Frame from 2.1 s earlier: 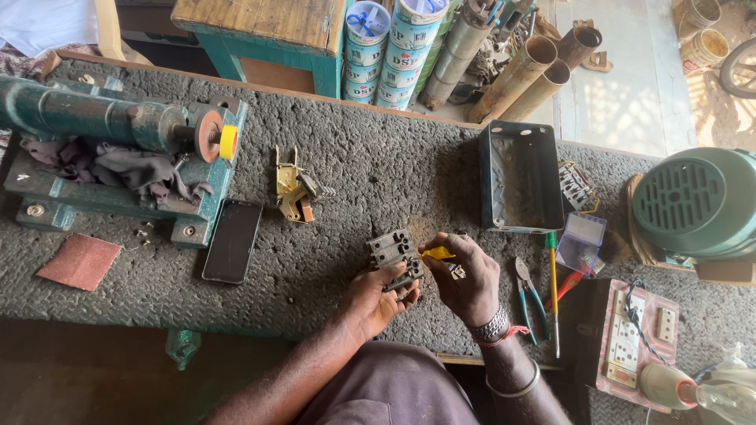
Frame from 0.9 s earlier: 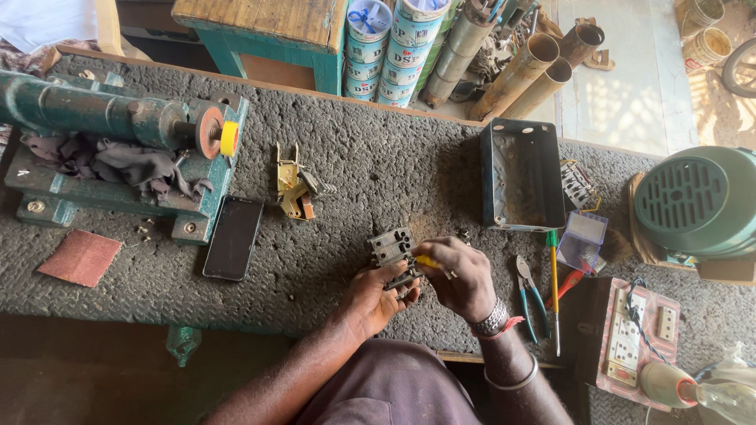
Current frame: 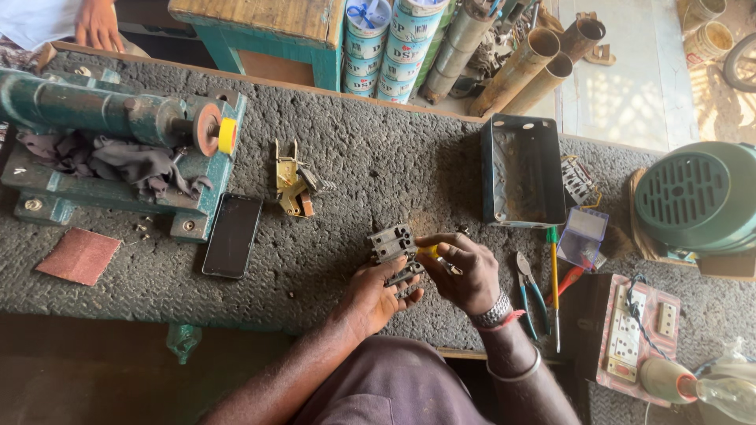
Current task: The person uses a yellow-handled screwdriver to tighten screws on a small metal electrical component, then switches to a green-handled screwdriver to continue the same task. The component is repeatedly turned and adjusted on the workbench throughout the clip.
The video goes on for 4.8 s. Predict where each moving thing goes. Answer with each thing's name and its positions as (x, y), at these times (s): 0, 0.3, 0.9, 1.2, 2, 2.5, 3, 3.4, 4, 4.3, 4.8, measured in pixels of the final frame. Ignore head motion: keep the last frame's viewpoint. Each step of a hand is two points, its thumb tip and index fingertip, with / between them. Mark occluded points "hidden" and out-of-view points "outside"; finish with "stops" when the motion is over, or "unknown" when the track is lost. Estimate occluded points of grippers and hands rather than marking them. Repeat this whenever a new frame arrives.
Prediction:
right hand: (418, 257)/(440, 237) (419, 256)/(425, 244) (421, 256)/(452, 247) (413, 259)/(441, 242) (436, 255)/(455, 244) (438, 257)/(450, 244) (421, 263)/(447, 243) (421, 254)/(436, 229) (422, 254)/(454, 245) (423, 255)/(456, 243) (427, 248)/(455, 237)

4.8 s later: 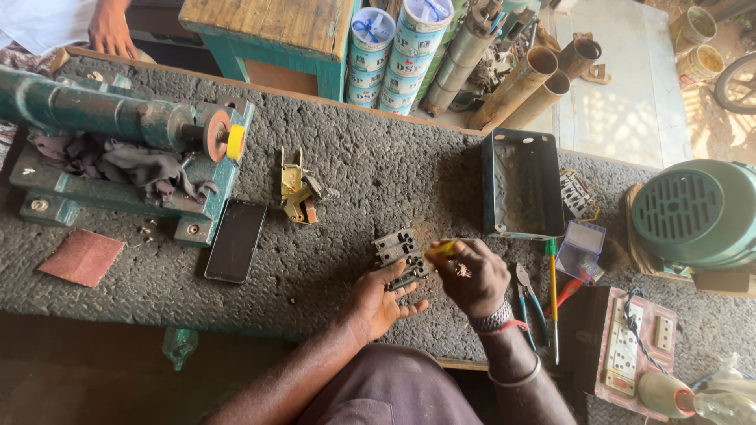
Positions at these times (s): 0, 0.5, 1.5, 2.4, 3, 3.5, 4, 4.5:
grey terminal block with brass plate: (400, 259) (397, 254) (410, 261) (424, 245) (424, 245) (424, 245) (418, 248) (425, 249)
yellow-handled screwdriver: (441, 249) (456, 251) (509, 261) stops
small white and copper contact piece: hidden hidden hidden hidden (415, 268) (402, 277) (424, 271) (429, 267)
left hand: (401, 262)/(410, 263) (399, 262)/(405, 260) (395, 265)/(432, 246) (422, 274)/(427, 255) (414, 262)/(408, 269) (406, 276)/(406, 274) (402, 251)/(399, 223) (406, 245)/(403, 229)
right hand: (430, 255)/(458, 244) (456, 251)/(448, 242) (466, 278)/(464, 274) (448, 275)/(446, 268) (419, 284)/(425, 263) (414, 286)/(412, 277) (430, 280)/(430, 270) (436, 280)/(438, 275)

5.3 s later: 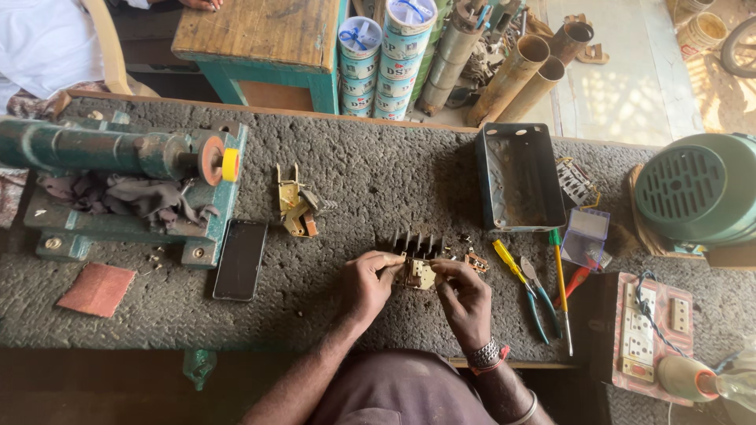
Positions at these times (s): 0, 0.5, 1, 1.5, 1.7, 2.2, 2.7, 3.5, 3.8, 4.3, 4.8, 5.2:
left hand: (397, 266)/(399, 259) (401, 254)/(390, 253) (404, 251)/(384, 240) (405, 253)/(381, 244) (405, 252)/(381, 245) (402, 252)/(383, 241) (404, 253)/(389, 231) (409, 258)/(410, 230) (411, 255)/(409, 233) (407, 246)/(404, 232) (411, 248)/(405, 233) (391, 257)/(389, 252)
right hand: (438, 277)/(434, 267) (448, 273)/(447, 260) (431, 255)/(435, 228) stops

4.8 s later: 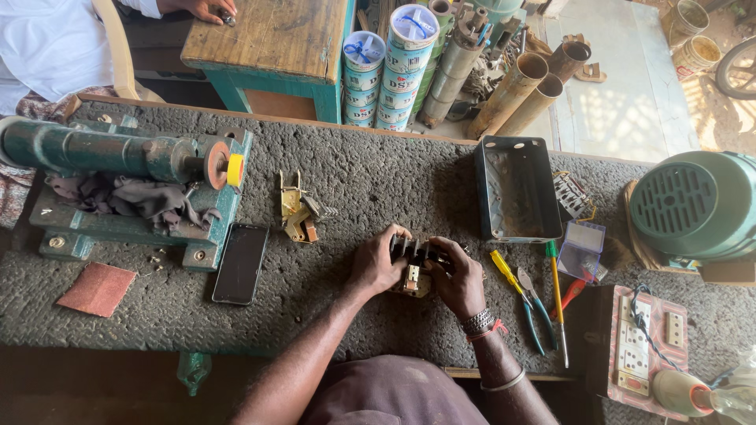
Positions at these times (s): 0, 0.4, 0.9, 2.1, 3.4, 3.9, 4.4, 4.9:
grey terminal block with brass plate: (413, 259) (413, 261) (414, 260) (400, 268) (394, 286) stops
left hand: (410, 255)/(405, 241) (391, 264)/(389, 259) (406, 270)/(412, 262) (379, 276)/(393, 291) (381, 301)/(390, 291) (381, 299)/(390, 291) (383, 296)/(387, 295) (383, 298)/(385, 295)
right hand: (430, 264)/(434, 239) (432, 264)/(435, 239) (432, 270)/(435, 246) (411, 298)/(405, 293) (487, 269)/(486, 265) (461, 299)/(457, 294) (432, 279)/(431, 272) (414, 275)/(408, 267)

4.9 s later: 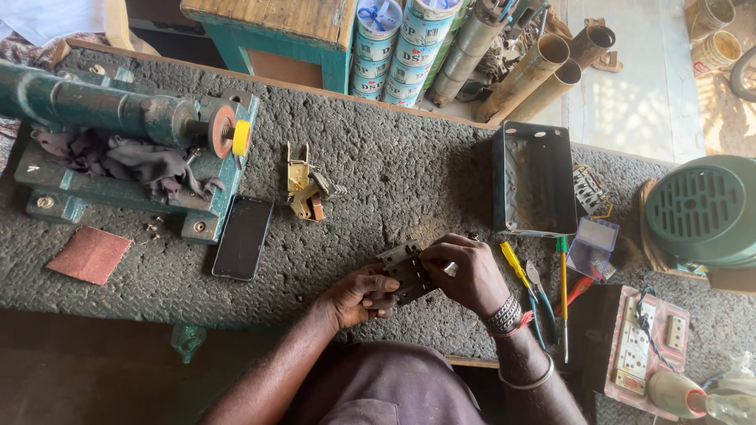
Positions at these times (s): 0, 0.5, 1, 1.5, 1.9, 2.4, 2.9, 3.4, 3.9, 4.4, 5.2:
yellow-handled screwdriver: (514, 261) (515, 258) (517, 256) (454, 252) (445, 255) (444, 255) (440, 258) (447, 257) (443, 262) (449, 256) (442, 261)
right hand: (428, 263)/(423, 253) (466, 255)/(462, 243) (510, 257)/(518, 248) (447, 257)/(467, 232) (443, 260)/(453, 231) (442, 260)/(451, 232) (431, 266)/(460, 248) (434, 263)/(465, 248) (435, 268)/(462, 256) (442, 266)/(472, 251) (436, 265)/(461, 254)

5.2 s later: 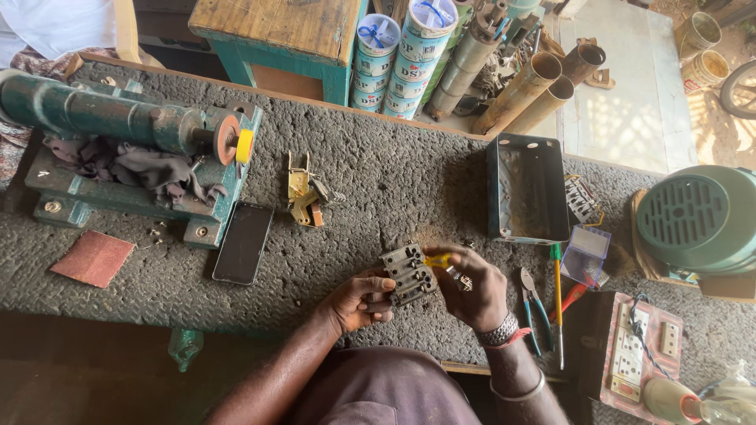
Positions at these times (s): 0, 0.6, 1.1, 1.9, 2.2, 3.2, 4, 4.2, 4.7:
grey terminal block with brass plate: (408, 274) (406, 272) (408, 272) (414, 269) (427, 254) (403, 258) stops
yellow-handled screwdriver: (437, 261) (438, 257) (442, 253) (544, 273) stops
small white and copper contact piece: hidden hidden hidden hidden (439, 287) (417, 273) (417, 273) (417, 273) hidden
small brass contact piece: hidden hidden hidden hidden hidden (480, 268) (476, 266) (476, 268) (401, 280)
left hand: (389, 283)/(388, 285) (389, 280)/(386, 284) (391, 280)/(394, 283) (410, 303)/(432, 256) (442, 252)/(421, 248) (399, 261)/(396, 228) (398, 255)/(397, 229) (390, 255)/(383, 215) (391, 280)/(389, 276)
right hand: (432, 266)/(456, 254) (433, 259)/(442, 248) (438, 255)/(456, 246) (505, 275)/(507, 261) (500, 278)/(501, 269) (475, 288)/(475, 287) (477, 276)/(479, 276) (473, 274)/(469, 272) (413, 268)/(422, 260)

